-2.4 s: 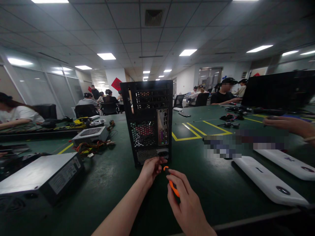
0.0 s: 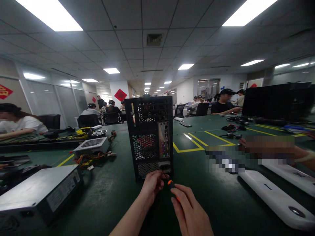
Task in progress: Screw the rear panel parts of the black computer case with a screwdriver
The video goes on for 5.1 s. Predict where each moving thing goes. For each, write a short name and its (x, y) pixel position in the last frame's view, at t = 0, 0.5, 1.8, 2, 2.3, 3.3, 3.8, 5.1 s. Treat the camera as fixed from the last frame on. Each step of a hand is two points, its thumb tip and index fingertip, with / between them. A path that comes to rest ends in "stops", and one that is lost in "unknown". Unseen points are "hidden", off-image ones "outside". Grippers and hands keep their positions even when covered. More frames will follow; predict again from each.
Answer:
orange and black screwdriver: (172, 187) (175, 189) (174, 192) (173, 194) (166, 196) (168, 193) (167, 196) (170, 194)
right hand: (176, 201)/(170, 190) (178, 198)/(176, 190) (176, 201)/(172, 193) (175, 204)/(172, 192) (168, 211)/(161, 200) (172, 207)/(166, 193) (169, 209)/(162, 197) (172, 206)/(168, 194)

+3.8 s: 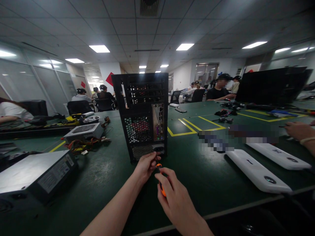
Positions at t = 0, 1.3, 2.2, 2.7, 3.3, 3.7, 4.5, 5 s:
right hand: (162, 185)/(156, 175) (165, 182)/(161, 172) (169, 181)/(159, 182) (168, 181)/(162, 188) (169, 180)/(161, 177) (167, 179)/(162, 170) (166, 181)/(158, 176) (164, 179)/(163, 172)

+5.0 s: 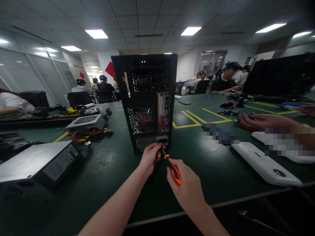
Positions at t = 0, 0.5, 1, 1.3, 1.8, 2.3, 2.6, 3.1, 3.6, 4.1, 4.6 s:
right hand: (171, 170)/(169, 163) (170, 168)/(170, 163) (170, 169)/(170, 164) (169, 169)/(171, 161) (171, 169)/(172, 161) (168, 171)/(169, 162) (172, 171)/(167, 168) (177, 172)/(167, 169) (169, 170)/(167, 163) stops

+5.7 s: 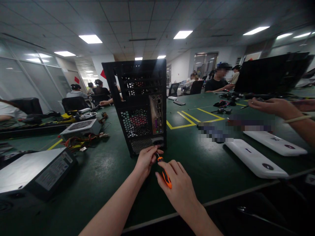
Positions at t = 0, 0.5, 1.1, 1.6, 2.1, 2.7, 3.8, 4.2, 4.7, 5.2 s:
right hand: (162, 172)/(160, 166) (166, 171)/(162, 167) (165, 171)/(165, 166) (167, 171)/(163, 169) (155, 186)/(155, 177) (161, 179)/(156, 177) (161, 169)/(157, 165) (167, 173)/(163, 170) (166, 170)/(164, 169) (164, 174)/(162, 170)

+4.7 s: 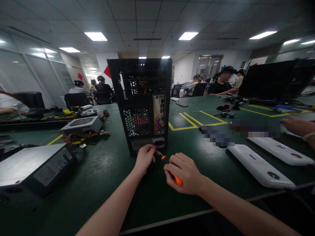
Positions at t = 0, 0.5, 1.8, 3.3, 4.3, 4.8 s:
right hand: (167, 173)/(165, 171) (165, 177)/(163, 173) (166, 175)/(164, 170) (165, 171)/(165, 167) (164, 178)/(160, 174) (161, 192)/(158, 176)

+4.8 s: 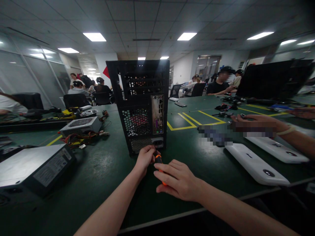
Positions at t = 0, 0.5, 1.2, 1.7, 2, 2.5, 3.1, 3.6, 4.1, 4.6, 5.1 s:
orange and black screwdriver: (160, 164) (164, 163) (166, 157) (163, 163) (162, 162) (164, 163) (168, 163) (161, 170) stops
right hand: (159, 190)/(156, 174) (172, 181)/(163, 172) (172, 171)/(165, 166) (166, 179)/(166, 167) (164, 176)/(161, 173) (166, 171)/(160, 166) (168, 167)/(166, 162) (160, 162)/(157, 164) (158, 164)/(155, 165) (156, 169)/(156, 167) (157, 169)/(157, 166)

